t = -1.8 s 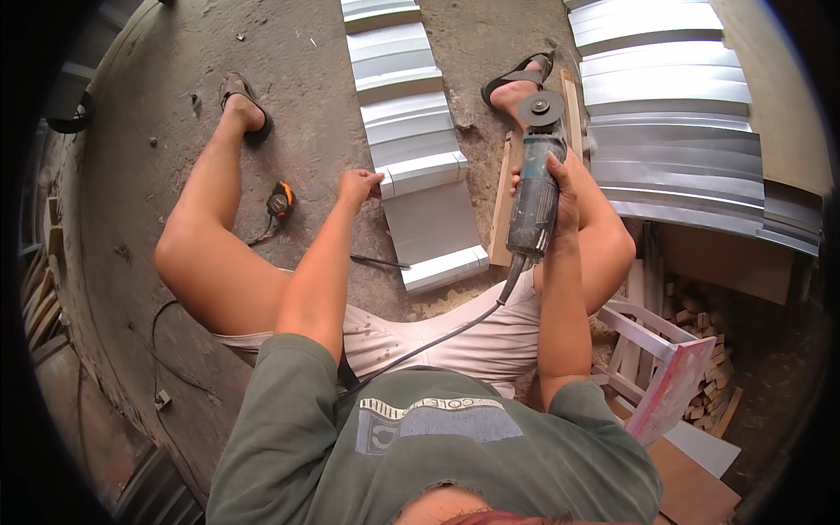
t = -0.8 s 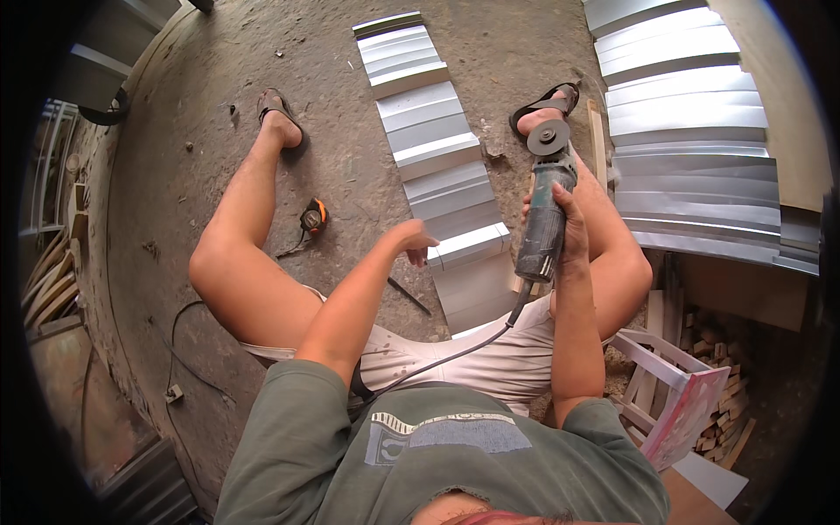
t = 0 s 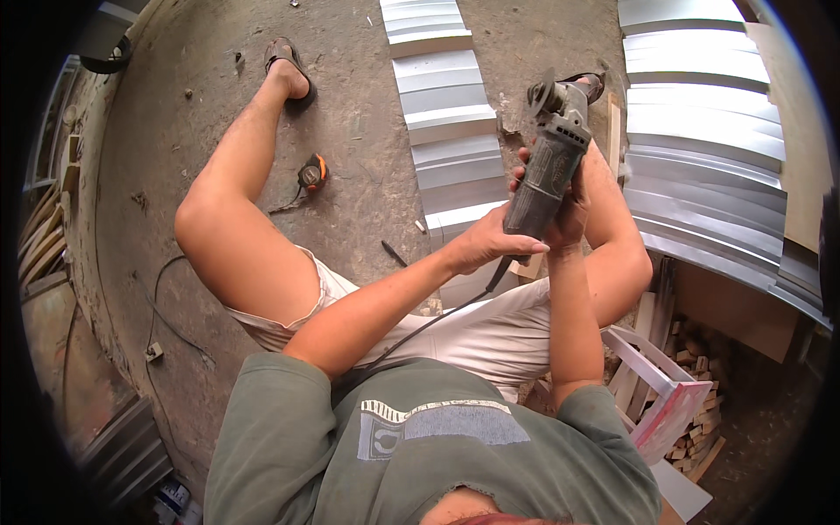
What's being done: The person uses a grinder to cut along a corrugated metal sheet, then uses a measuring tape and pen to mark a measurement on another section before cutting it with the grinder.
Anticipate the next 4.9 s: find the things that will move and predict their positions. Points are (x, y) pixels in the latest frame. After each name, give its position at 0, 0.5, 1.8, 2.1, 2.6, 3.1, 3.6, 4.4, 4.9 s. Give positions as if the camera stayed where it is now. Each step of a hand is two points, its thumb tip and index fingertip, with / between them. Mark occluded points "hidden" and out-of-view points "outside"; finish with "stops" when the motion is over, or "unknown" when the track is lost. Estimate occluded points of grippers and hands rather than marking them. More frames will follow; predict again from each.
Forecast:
angle grinder: (547, 171) (545, 176) (530, 168) (536, 166) (523, 171) (519, 168) (517, 158) (459, 164) (459, 162)
left hand: (544, 247)/(541, 220) (549, 245)/(538, 219) (532, 232)/(523, 212) (536, 241)/(526, 216) (522, 240)/(504, 212) (527, 234)/(518, 211) (524, 234)/(513, 203) (422, 173)/(393, 138) (419, 164)/(406, 115)
right hand: (582, 161)/(538, 142) (577, 165)/(532, 150) (561, 159)/(522, 146) (570, 157)/(522, 150) (556, 158)/(516, 163) (547, 156)/(506, 155) (554, 138)/(507, 149) (444, 161)/(453, 162) (444, 162)/(454, 160)

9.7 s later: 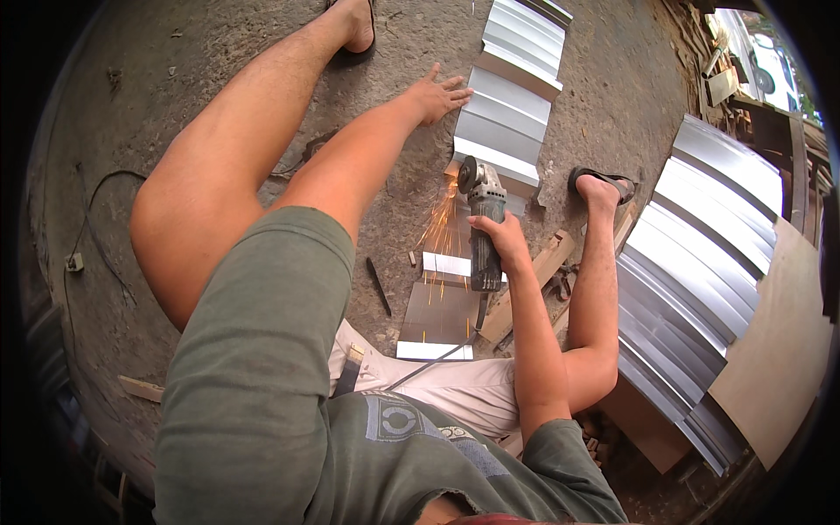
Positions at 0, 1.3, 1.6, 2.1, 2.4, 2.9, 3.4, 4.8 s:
angle grinder: (484, 219) (483, 223) (483, 223) (486, 226) (512, 215) (501, 207) (500, 208) (499, 200)
right hand: (473, 221)/(481, 215) (471, 223)/(477, 220) (471, 223)/(476, 221) (476, 226)/(483, 223) (502, 213)/(506, 215) (490, 205)/(496, 205) (490, 205)/(495, 207) (488, 197)/(491, 202)

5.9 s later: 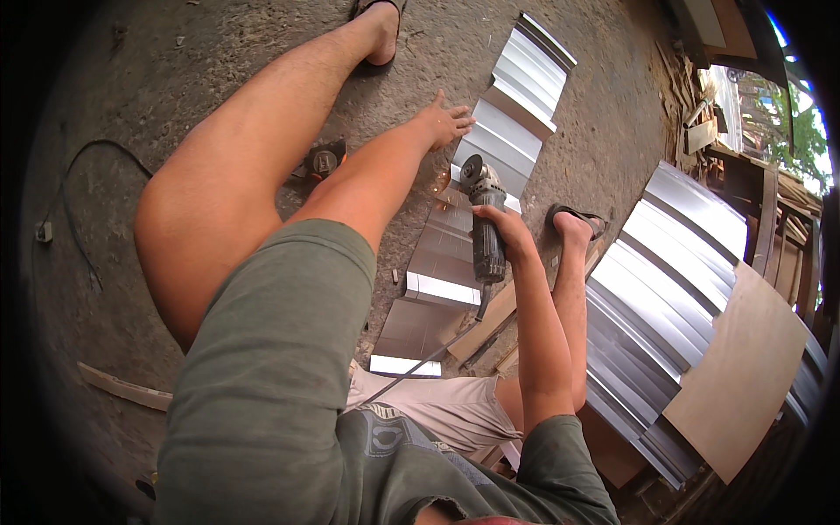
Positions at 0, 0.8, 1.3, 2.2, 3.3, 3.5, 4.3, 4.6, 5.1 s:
angle grinder: (487, 215) (488, 213) (489, 212) (544, 304) (528, 292) (486, 256) (411, 156) (368, 166) (361, 174)
orange and black tape measure: (325, 159) (325, 159) (325, 159) (325, 159) (325, 159) (325, 159) (354, 212) (423, 280) (520, 288)
left hand: (435, 139)/(467, 130) (439, 139)/(470, 131) (442, 140)/(471, 132) (410, 93)/(418, 65) (443, 237)/(408, 220) (488, 294)/(463, 280) (408, 196)/(384, 176) (379, 203)/(346, 181) (370, 215)/(335, 203)
right hand: (478, 210)/(479, 215) (480, 205)/(480, 214) (480, 204)/(479, 213) (557, 287)/(536, 283) (540, 285)/(515, 265) (493, 245)/(466, 223) (330, 211)/(345, 194) (424, 289)/(429, 270) (528, 300)/(526, 271)

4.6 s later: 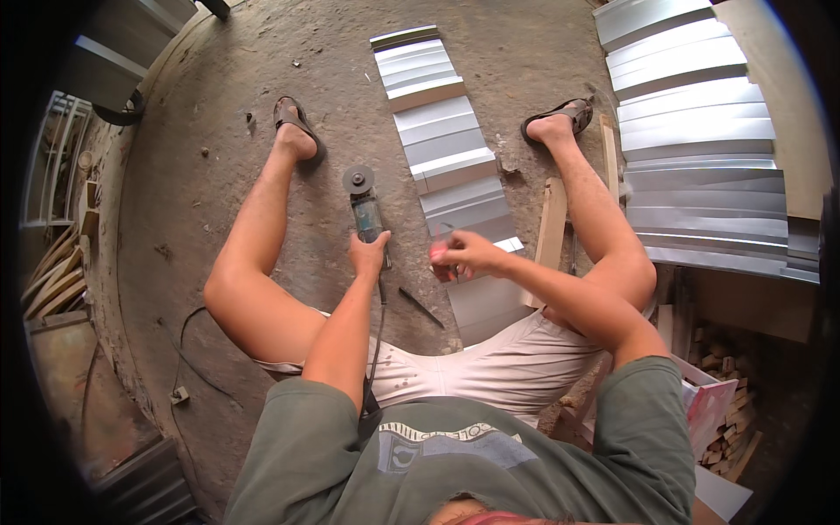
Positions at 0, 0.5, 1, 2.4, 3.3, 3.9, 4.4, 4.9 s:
orange and black tape measure: (445, 259) (509, 205) (476, 225) (497, 172) (496, 170) (496, 170) (508, 163) (500, 189)
left hand: (389, 231)/(363, 234) (392, 244)/(369, 254) (453, 221)/(454, 217) (435, 207)/(414, 183) (437, 204)/(413, 183) (435, 203)/(410, 181) (420, 201)/(403, 191) (424, 209)/(410, 196)
right hand: (439, 262)/(448, 248) (509, 206)/(508, 189) (475, 242)/(482, 206) (499, 181)/(480, 161) (500, 180)/(482, 160) (500, 181)/(480, 159) (510, 176)/(496, 153) (505, 197)/(488, 184)

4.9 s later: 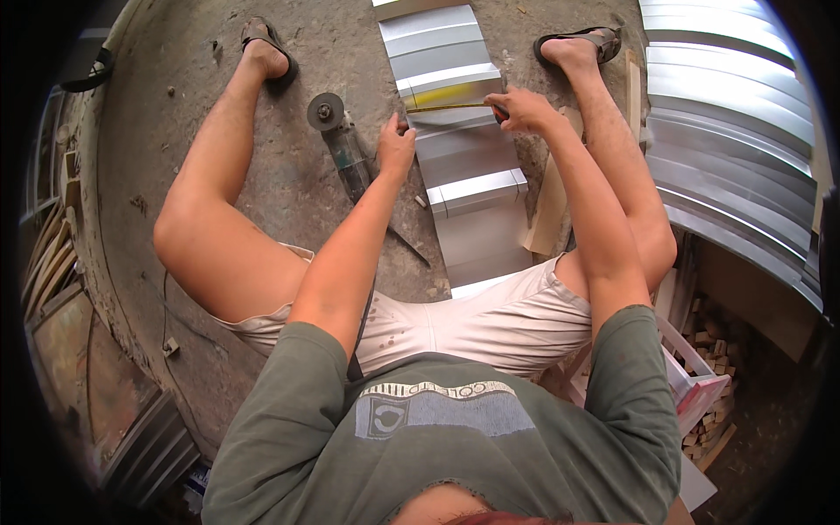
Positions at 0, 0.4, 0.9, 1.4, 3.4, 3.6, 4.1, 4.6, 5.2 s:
orange and black tape measure: (503, 112) (499, 106) (497, 104) (498, 101) (528, 168) (529, 171) (515, 163) (525, 125) (531, 104)
left hand: (411, 130)/(396, 115) (414, 131)/(397, 109) (413, 127)/(394, 107) (418, 128)/(400, 107) (423, 188)/(424, 194) (424, 188)/(425, 192) (412, 187)/(413, 193) (418, 173)/(416, 182) (419, 168)/(417, 175)
right hand: (507, 121)/(488, 104) (504, 116)/(484, 98) (503, 115)/(482, 95) (504, 110)/(483, 89) (523, 176)/(505, 168) (523, 176)/(506, 170) (511, 179)/(498, 160) (507, 133)/(505, 112) (514, 93)/(524, 82)

